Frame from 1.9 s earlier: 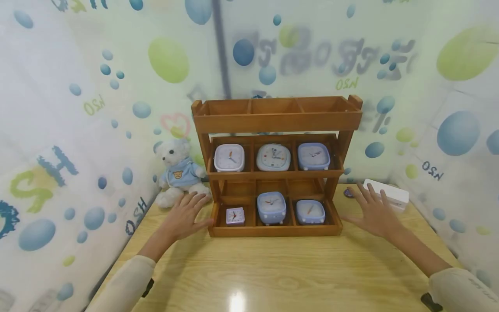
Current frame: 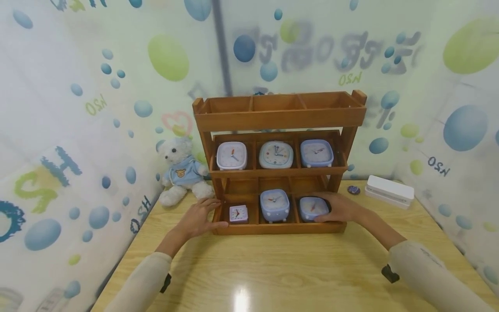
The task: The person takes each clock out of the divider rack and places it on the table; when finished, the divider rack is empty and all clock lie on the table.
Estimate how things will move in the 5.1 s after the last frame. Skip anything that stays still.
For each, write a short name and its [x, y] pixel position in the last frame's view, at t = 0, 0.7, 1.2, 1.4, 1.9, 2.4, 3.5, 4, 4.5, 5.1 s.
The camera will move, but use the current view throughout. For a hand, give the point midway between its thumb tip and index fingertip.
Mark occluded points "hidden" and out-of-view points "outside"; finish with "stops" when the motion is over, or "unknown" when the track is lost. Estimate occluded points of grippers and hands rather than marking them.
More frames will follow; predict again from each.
small blue oblong alarm clock: [313, 209] [313, 208] [316, 204] [324, 204] [359, 198] [360, 200] stops
right hand: [308, 207] [306, 210] [309, 205] [316, 206] [350, 200] [353, 200] [351, 202] [343, 203] [323, 207] [301, 203]

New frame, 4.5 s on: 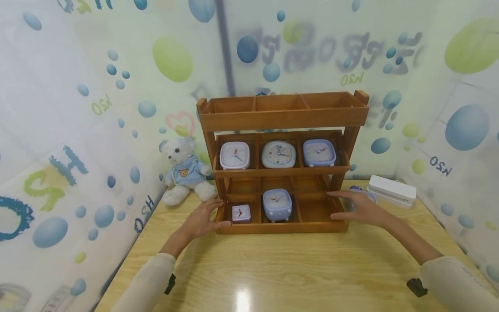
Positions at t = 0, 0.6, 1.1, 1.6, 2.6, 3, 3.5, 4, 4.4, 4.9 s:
large blue polka-dot alarm clock with feet: [278, 205] [278, 205] [278, 205] [278, 205] [277, 204] [277, 205] [277, 206] [283, 204] [307, 202] [352, 197]
right hand: [326, 206] [303, 203] [289, 200] [276, 201] [268, 204] [268, 204] [269, 205] [275, 204] [299, 203] [343, 197]

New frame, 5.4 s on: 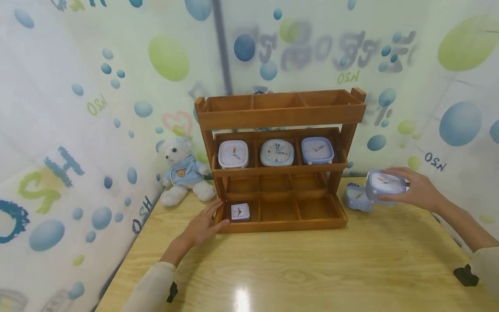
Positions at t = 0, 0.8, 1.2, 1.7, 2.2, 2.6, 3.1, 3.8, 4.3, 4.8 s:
large blue polka-dot alarm clock with feet: [385, 187] [394, 201] [393, 205] stops
right hand: [378, 186] [386, 199] [384, 203] [386, 204] [386, 205] [387, 205] [388, 206] [382, 202] [357, 205] [335, 207]

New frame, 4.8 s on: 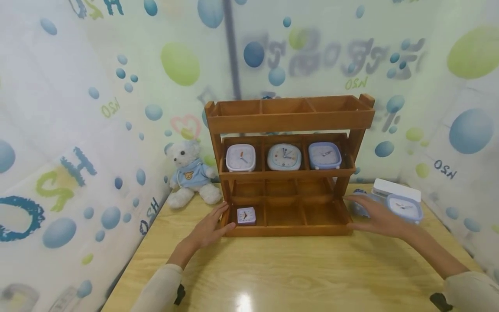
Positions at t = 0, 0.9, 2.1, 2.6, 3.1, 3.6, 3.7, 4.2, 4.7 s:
tiny lilac square clock: [246, 216] [246, 216] [246, 215] [246, 216] [249, 212] [268, 208] [272, 207] [297, 206] [331, 206]
right hand: [342, 212] [284, 202] [241, 214] [238, 218] [240, 213] [258, 210] [263, 209] [287, 207] [322, 206]

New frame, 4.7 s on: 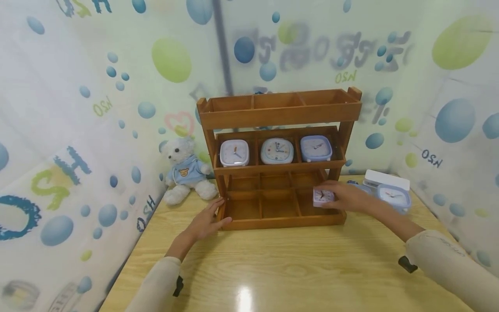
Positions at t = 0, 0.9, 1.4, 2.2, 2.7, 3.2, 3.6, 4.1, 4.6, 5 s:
tiny lilac square clock: [323, 198] [370, 209] [381, 216] [362, 213] [358, 212] [355, 214] stops
right hand: [314, 198] [361, 212] [372, 218] [353, 217] [349, 216] [347, 214] [346, 205] [335, 178] [320, 160] [309, 153]

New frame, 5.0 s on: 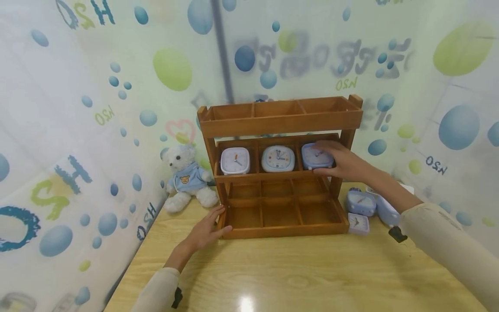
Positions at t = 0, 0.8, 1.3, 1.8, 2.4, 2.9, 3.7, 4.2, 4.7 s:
periwinkle rounded square alarm clock: [317, 156] [317, 156] [317, 155] [328, 162] [361, 182] [379, 207] [397, 235] [404, 240] [407, 242]
right hand: [311, 160] [307, 157] [307, 155] [319, 164] [348, 183] [367, 207] [386, 232] [392, 239] [395, 239]

